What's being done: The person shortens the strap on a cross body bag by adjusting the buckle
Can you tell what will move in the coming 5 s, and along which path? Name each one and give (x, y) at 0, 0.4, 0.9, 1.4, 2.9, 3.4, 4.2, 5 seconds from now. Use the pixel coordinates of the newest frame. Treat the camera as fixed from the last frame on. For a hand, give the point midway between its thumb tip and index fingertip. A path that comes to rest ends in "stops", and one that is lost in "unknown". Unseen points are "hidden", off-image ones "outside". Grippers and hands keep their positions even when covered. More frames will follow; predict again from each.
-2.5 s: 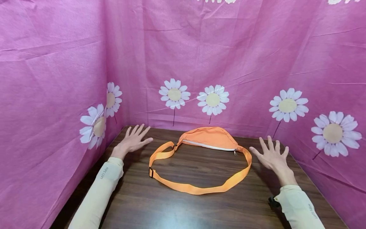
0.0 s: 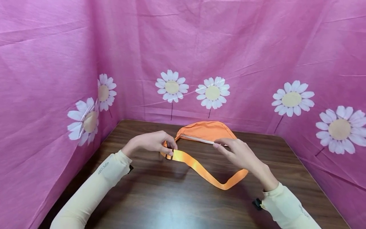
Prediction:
left hand: (178, 155) (188, 154) (191, 155) (194, 142) (208, 136) (209, 138) (209, 139) (207, 136)
right hand: (218, 146) (207, 147) (203, 158) (207, 142) (213, 134) stops

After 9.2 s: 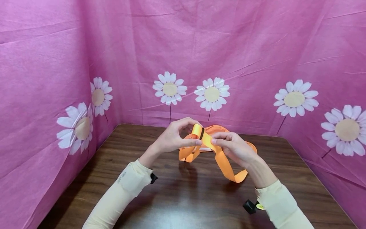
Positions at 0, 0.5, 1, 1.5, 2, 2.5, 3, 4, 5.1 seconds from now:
left hand: (204, 137) (207, 140) (204, 138) (205, 138) (206, 141) (209, 143) (211, 146) (209, 141) (206, 142)
right hand: (215, 142) (212, 142) (212, 141) (212, 140) (213, 138) (212, 139) (214, 139) (220, 135) (230, 130)

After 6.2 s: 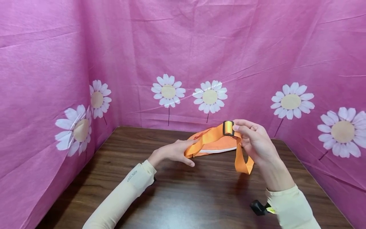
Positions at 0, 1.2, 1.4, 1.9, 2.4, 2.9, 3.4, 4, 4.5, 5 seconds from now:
orange cross body bag with strap: (210, 141) (202, 140) stops
left hand: (202, 154) (173, 144) (175, 147) (206, 139) (211, 143) (209, 143) (207, 144) (211, 144) (211, 145) (206, 140)
right hand: (238, 126) (245, 124) (237, 127) (221, 135) (215, 138) (216, 139) stops

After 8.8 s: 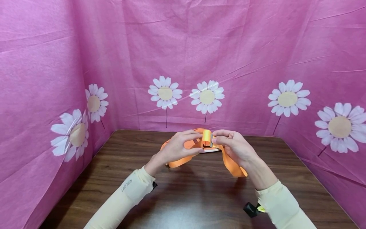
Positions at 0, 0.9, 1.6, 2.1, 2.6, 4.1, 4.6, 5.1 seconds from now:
left hand: (208, 146) (203, 144) (188, 143) (176, 153) (169, 147) (197, 132) (224, 136) (222, 138)
right hand: (216, 139) (229, 132) (238, 128) (246, 124) (252, 124) (239, 129) (230, 132) (227, 133)

